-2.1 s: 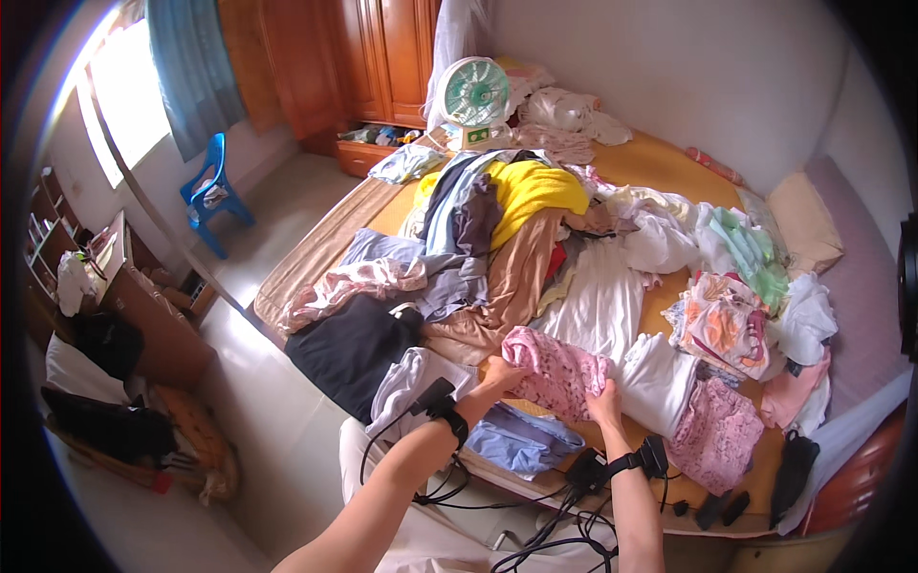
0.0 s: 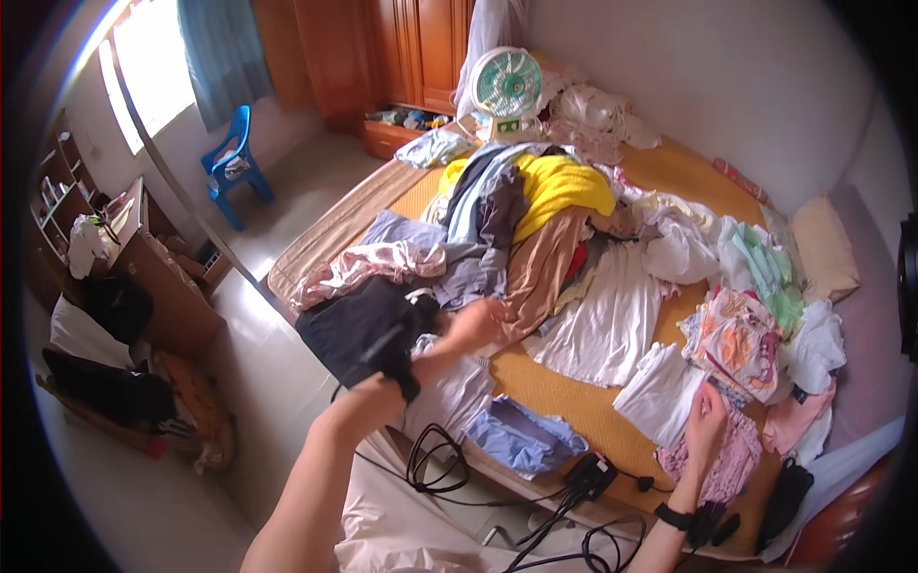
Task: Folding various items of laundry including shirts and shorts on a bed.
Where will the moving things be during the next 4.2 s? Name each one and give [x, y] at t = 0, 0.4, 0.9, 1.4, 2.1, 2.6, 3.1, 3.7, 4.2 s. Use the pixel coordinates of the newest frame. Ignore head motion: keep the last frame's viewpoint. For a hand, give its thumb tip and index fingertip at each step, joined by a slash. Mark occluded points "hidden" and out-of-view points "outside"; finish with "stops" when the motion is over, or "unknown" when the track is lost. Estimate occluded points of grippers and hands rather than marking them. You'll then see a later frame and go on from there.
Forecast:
folded pale lilac shirt: [450, 393] [450, 393] [450, 393] [450, 393] [450, 393] [419, 389] [432, 379] [427, 381] [443, 389]
left hand: [491, 323]/[496, 313] [425, 313]/[426, 307] [478, 415]/[466, 394] [474, 427]/[460, 418] [424, 385]/[410, 369] [390, 401]/[376, 393] [419, 371]/[426, 359] [375, 372]/[373, 356] [468, 266]/[465, 252]
right hand: [696, 392]/[701, 383] [614, 392]/[616, 382] [558, 442]/[563, 436] [520, 450]/[562, 441] [537, 445]/[558, 434] [477, 445]/[484, 438] [456, 411]/[452, 418] [455, 414]/[475, 398] [503, 416]/[516, 395]

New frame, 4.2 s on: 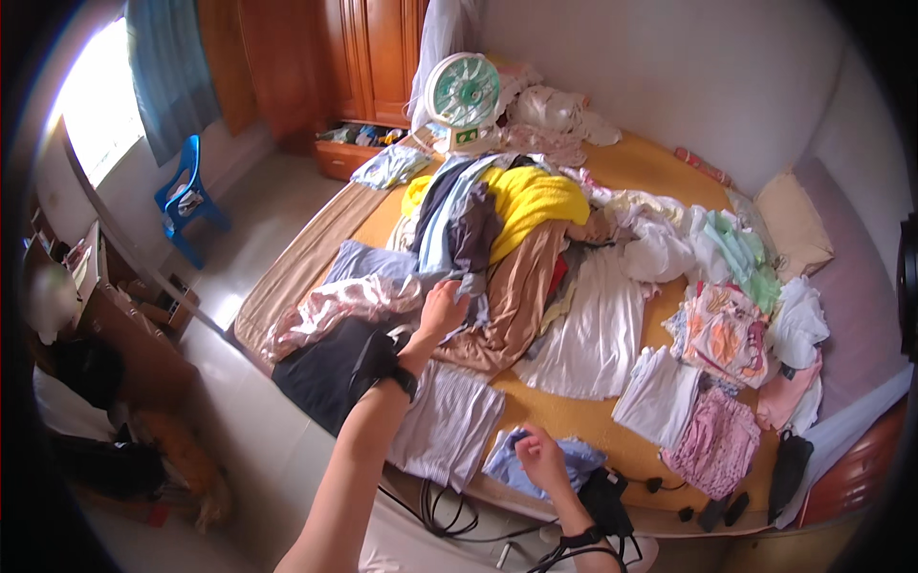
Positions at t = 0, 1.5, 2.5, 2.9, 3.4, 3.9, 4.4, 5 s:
dark purple boxer briefs: [473, 229] [535, 381] [617, 359] [621, 401] [579, 365] [578, 363] [563, 377] [593, 361]
left hand: [466, 300]/[460, 284] [495, 331]/[494, 320] [645, 332]/[674, 309] [529, 405]/[541, 405] [525, 338]/[507, 316] [495, 340]/[514, 322] [501, 304]/[524, 275] [560, 317]/[605, 286]
right hand: [516, 448]/[527, 426] [559, 399]/[565, 399] [608, 418]/[598, 404] [696, 385]/[683, 371] [640, 439]/[642, 433] [649, 418]/[648, 410] [658, 416]/[659, 411] [641, 414]/[639, 404]

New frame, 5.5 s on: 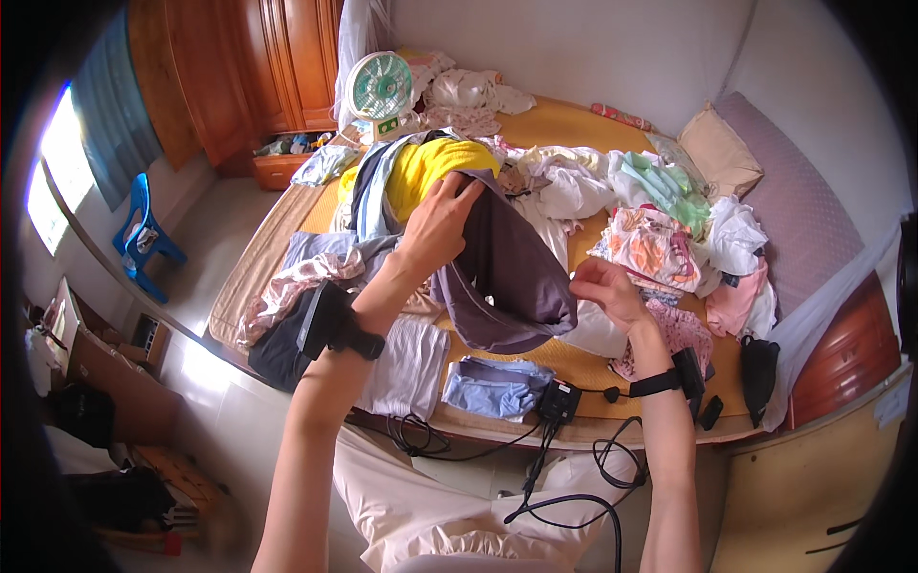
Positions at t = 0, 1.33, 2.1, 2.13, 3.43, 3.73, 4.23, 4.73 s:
dark purple boxer briefs: [505, 272] [504, 269] [508, 272] [509, 271] [508, 267] [515, 282] [494, 245] [491, 312]
left hand: [455, 225]/[483, 183] [423, 227]/[440, 212] [418, 224]/[436, 204] [417, 224]/[436, 204] [409, 225]/[432, 219] [414, 224]/[425, 222] [400, 261]/[404, 249] [444, 313]/[455, 311]
right hand: [569, 291]/[573, 281] [607, 253]/[611, 252] [626, 257]/[620, 232] [624, 256]/[620, 232] [643, 243]/[646, 241] [636, 247]/[626, 237] [615, 284]/[605, 284] [534, 332]/[530, 318]

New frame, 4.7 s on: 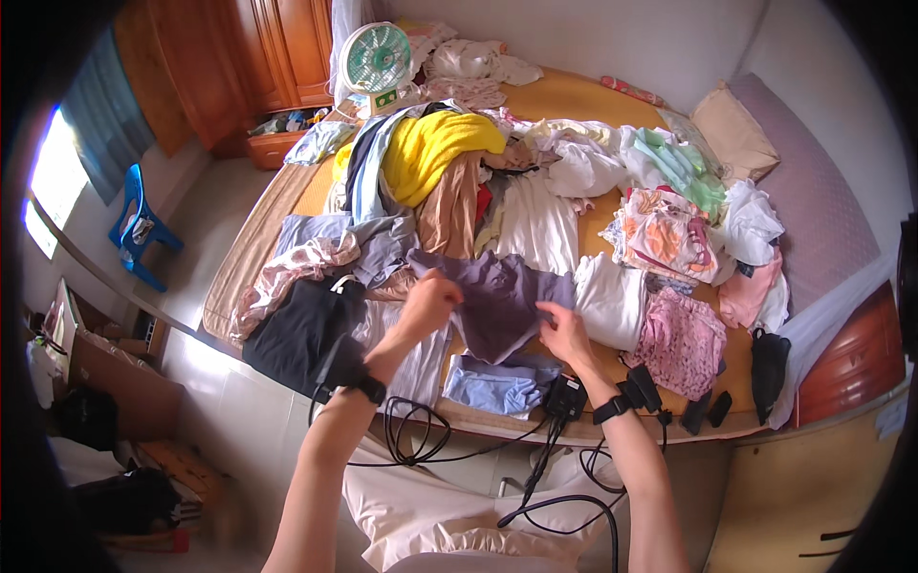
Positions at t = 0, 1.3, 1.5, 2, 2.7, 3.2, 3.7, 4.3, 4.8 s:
dark purple boxer briefs: [496, 301] [516, 217] [506, 223] [503, 305] [497, 304] [507, 300] [507, 300] [519, 298] [535, 308]
left hand: [446, 302]/[457, 300] [425, 180]/[420, 177] [414, 247]/[408, 243] [424, 330]/[413, 335] [424, 268]/[419, 269] [433, 253]/[437, 250] [414, 265]/[412, 267] [438, 247]/[429, 252] [561, 250]/[562, 249]
right hand: [543, 322]/[538, 306] [625, 210]/[615, 201] [610, 273]/[602, 268] [509, 346]/[514, 335] [426, 350]/[422, 325] [458, 350]/[446, 331] [464, 344]/[456, 329] [480, 340]/[473, 325] [567, 350]/[568, 335]

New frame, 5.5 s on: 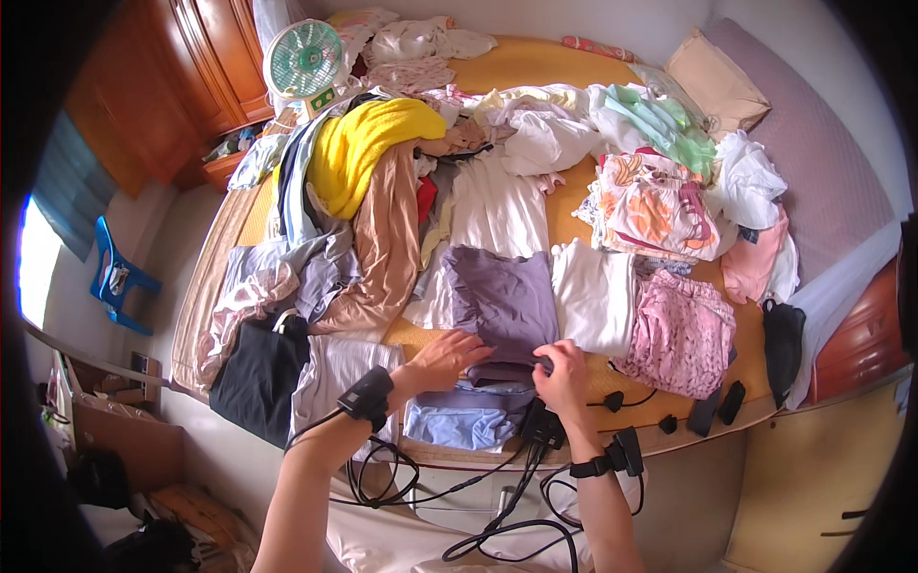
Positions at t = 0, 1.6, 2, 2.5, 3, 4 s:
dark purple boxer briefs: [502, 308] [486, 324] [480, 350] [471, 340] [479, 346] [496, 343]
left hand: [460, 366]/[491, 350] [451, 372]/[470, 356] [444, 351]/[444, 343] [450, 332]/[443, 308] [461, 333]/[454, 305] [367, 248]/[362, 244]
right hand: [538, 367]/[538, 354] [521, 382]/[519, 364] [520, 360]/[516, 340] [495, 325]/[501, 300] [481, 350]/[484, 312] [482, 348]/[485, 310]

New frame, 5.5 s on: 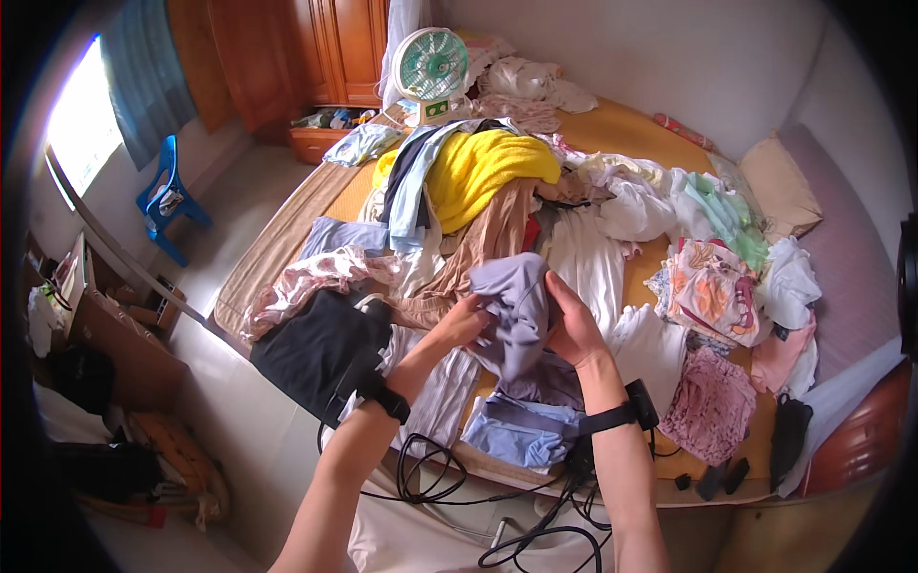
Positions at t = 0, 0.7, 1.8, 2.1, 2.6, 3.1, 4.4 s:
grey-lavender boxer briefs: [512, 322] [513, 346] [510, 357] [497, 367] [502, 351] [544, 306] [532, 287]
left hand: [489, 324]/[492, 296] [475, 293]/[499, 296] [403, 275]/[417, 276] [430, 352]/[424, 333] [422, 307]/[429, 296] [401, 229]/[411, 228] [404, 269]/[415, 262]
right hand: [549, 273]/[525, 272] [580, 317]/[575, 296] [600, 324]/[598, 321] [555, 393]/[563, 382] [595, 348]/[593, 347] [687, 271]/[676, 268] [649, 340]/[640, 336]

